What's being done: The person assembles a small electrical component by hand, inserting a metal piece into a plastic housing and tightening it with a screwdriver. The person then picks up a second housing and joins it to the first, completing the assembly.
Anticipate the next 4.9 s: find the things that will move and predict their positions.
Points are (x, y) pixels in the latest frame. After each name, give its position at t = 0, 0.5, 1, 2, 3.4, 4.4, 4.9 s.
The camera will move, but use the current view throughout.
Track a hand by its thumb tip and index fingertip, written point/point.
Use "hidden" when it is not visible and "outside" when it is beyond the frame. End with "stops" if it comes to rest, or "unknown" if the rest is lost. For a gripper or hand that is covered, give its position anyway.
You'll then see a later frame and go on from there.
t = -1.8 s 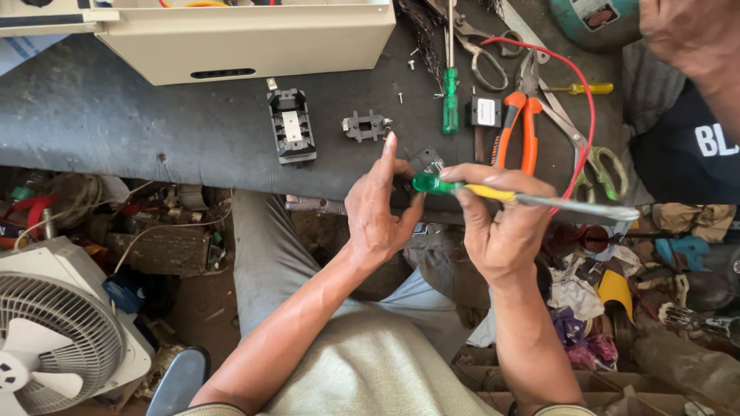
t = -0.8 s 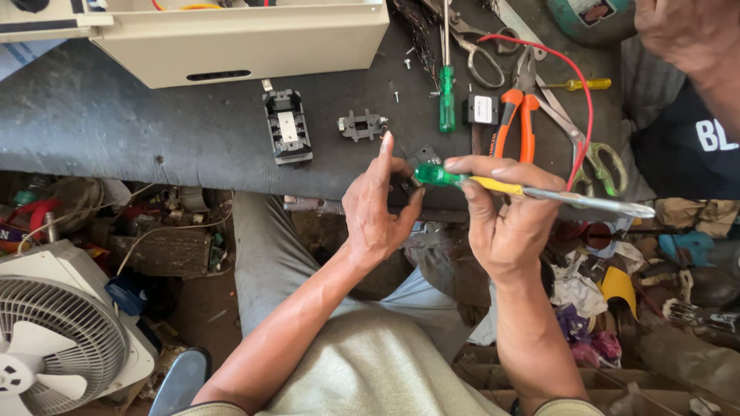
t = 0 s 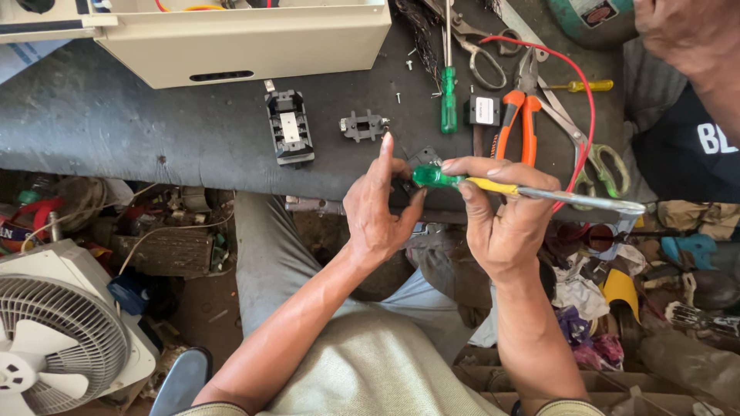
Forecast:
green-handled screwdriver with yellow sleeve: (493, 185) (526, 179) (498, 175) (500, 121) (507, 122) (517, 182) (491, 192)
left hand: (421, 188)/(385, 135) (419, 190)/(383, 136) (411, 184)/(408, 114) (415, 183)/(387, 120) (417, 181)/(375, 125) (408, 180)/(384, 128) (412, 175)/(383, 135)
right hand: (461, 181)/(496, 172) (495, 173)/(537, 162) (498, 191)/(521, 155) (447, 148)/(487, 114) (445, 143)/(469, 121) (456, 187)/(482, 170) (440, 189)/(462, 176)

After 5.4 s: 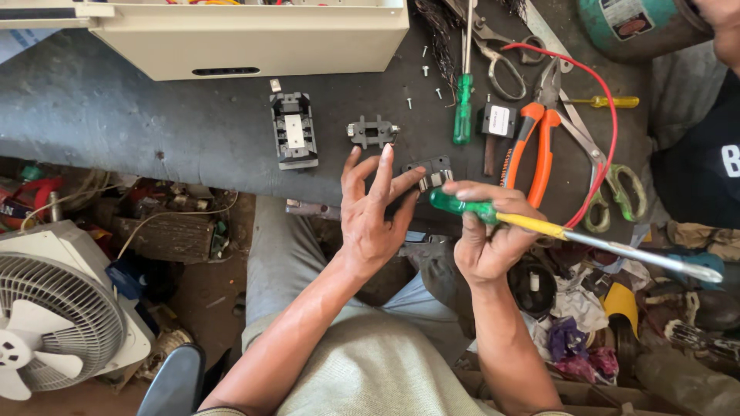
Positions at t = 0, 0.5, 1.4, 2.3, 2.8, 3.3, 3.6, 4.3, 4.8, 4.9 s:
green-handled screwdriver with yellow sleeve: (530, 224) (526, 178) (524, 167) (534, 222) (530, 226) (516, 235) (519, 266) (547, 238) (508, 196) (519, 191)
left hand: (415, 188)/(390, 148) (422, 194)/(381, 139) (422, 193)/(374, 141) (413, 191)/(390, 147) (413, 191)/(397, 146) (415, 191)/(406, 162) (416, 191)/(399, 159) (423, 200)/(394, 161) (424, 198)/(386, 152) (424, 196)/(384, 152)
right hand: (467, 212)/(498, 201) (458, 177)/(490, 162) (454, 170)/(487, 155) (467, 212)/(501, 201) (468, 209)/(499, 205) (455, 217)/(490, 210) (457, 235)/(492, 228) (475, 219)/(514, 207) (445, 186)/(481, 175) (451, 182)/(480, 171)

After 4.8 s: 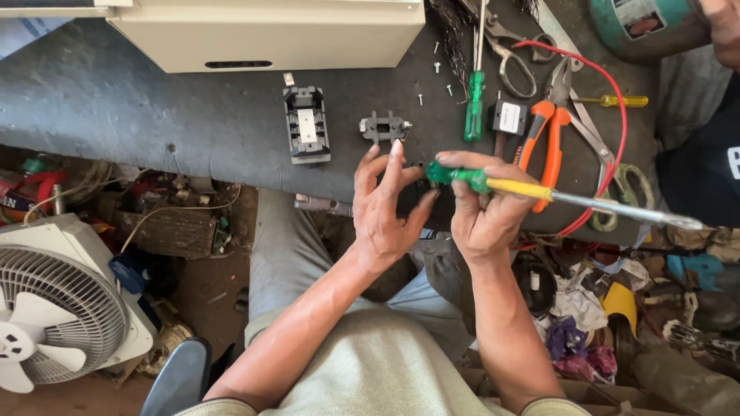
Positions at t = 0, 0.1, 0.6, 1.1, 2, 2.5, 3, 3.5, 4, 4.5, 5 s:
green-handled screwdriver with yellow sleeve: (518, 188) (530, 184) (517, 169) (555, 96) stops
black base plate with metal core: (439, 177) (440, 177) (441, 177) (448, 176) (449, 177) (453, 177) stops
gray plastic frame with metal terminals: (383, 127) (383, 127) (383, 127) (383, 127) (402, 126) (394, 121) (385, 124) (381, 124) (386, 120) stops
left hand: (432, 192)/(396, 144) (433, 190)/(395, 144) (434, 190)/(394, 144) (428, 193)/(403, 148) (418, 202)/(437, 189) (418, 209)/(434, 197) (418, 208)/(436, 193) (418, 204)/(436, 191) (422, 202)/(439, 188) (456, 186)/(479, 129) (457, 186)/(475, 127)
right hand: (456, 178)/(491, 168) (462, 175)/(490, 163) (458, 160)/(492, 153) (551, 131)/(569, 109) (415, 138)/(425, 121) (420, 137)/(426, 120) (407, 119)/(405, 105) (401, 128)/(404, 108) (413, 124)/(418, 107) (488, 178)/(493, 163) (479, 182)/(483, 166)

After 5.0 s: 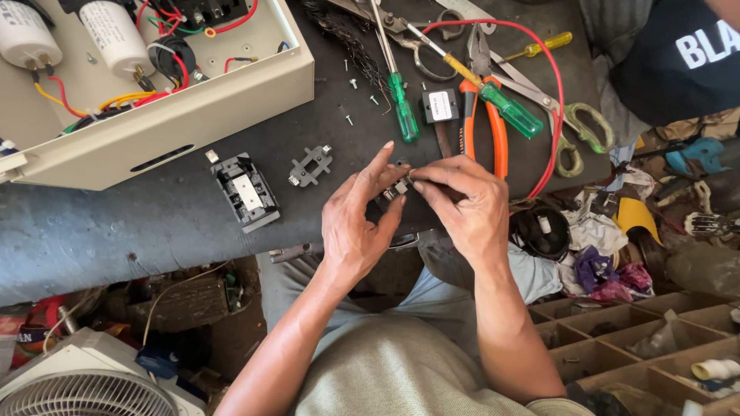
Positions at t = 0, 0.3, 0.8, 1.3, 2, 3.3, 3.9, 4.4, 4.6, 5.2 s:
left hand: (401, 198)/(390, 141) (400, 198)/(386, 141) (400, 198)/(378, 137) (396, 201)/(369, 135) (400, 209)/(375, 141) (392, 200)/(376, 146) (393, 195)/(376, 146) (396, 206)/(379, 147) stops
right hand: (421, 185)/(418, 169) (419, 187)/(418, 167) (419, 191)/(413, 170) (417, 188)/(413, 168) (436, 187)/(436, 167) (418, 192)/(409, 160) (427, 191)/(424, 159) (420, 204)/(413, 161) (419, 201)/(413, 160) (431, 179)/(425, 143)

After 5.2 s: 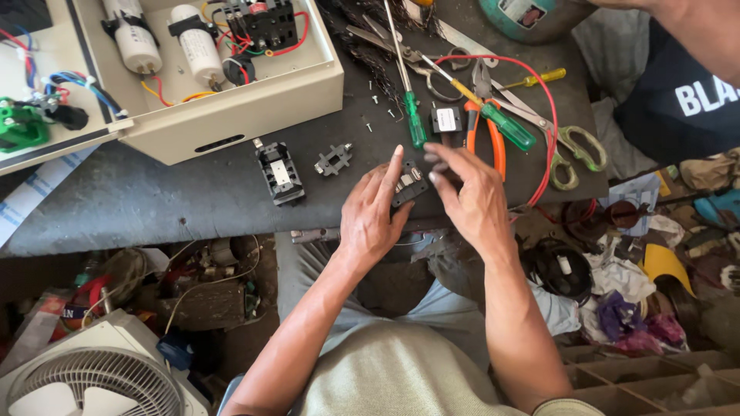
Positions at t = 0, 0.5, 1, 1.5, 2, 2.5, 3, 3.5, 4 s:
gray plastic frame with metal terminals: (334, 161) (334, 161) (334, 161) (334, 161) (363, 162) (397, 163) (417, 173) (445, 166) (402, 181)
left hand: (407, 208)/(397, 148) (407, 208)/(387, 149) (369, 215)/(350, 170) (351, 180)/(355, 122) (350, 171)/(351, 119) (390, 186)/(388, 126) (405, 194)/(417, 138) (398, 216)/(361, 152) (396, 211)/(366, 154)
right hand: (434, 177)/(430, 144) (432, 158)/(424, 126) (438, 185)/(439, 153) (451, 205)/(452, 182) (448, 207)/(448, 185) (439, 184)/(440, 148) (417, 188)/(420, 152) (448, 182)/(455, 149) (412, 198)/(415, 165)

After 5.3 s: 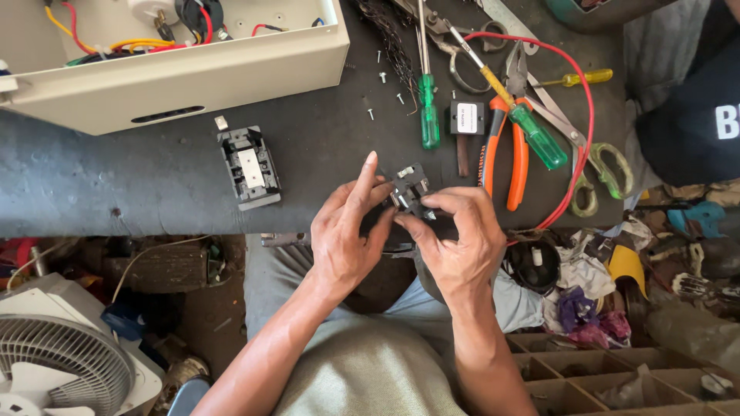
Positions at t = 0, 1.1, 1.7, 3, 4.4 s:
black base plate with metal core: (407, 194) (409, 196) (409, 199) (421, 220) (426, 288)
gray plastic frame with metal terminals: (412, 194) (416, 195) (414, 197) (420, 219) (422, 282)
left hand: (391, 208)/(369, 154) (394, 213)/(376, 163) (408, 224)/(377, 159) (401, 241)/(401, 186) (398, 307)/(400, 262)
right hand: (399, 212)/(432, 197) (419, 229)/(427, 189) (430, 230)/(433, 163) (426, 242)/(435, 181) (417, 304)/(430, 267)

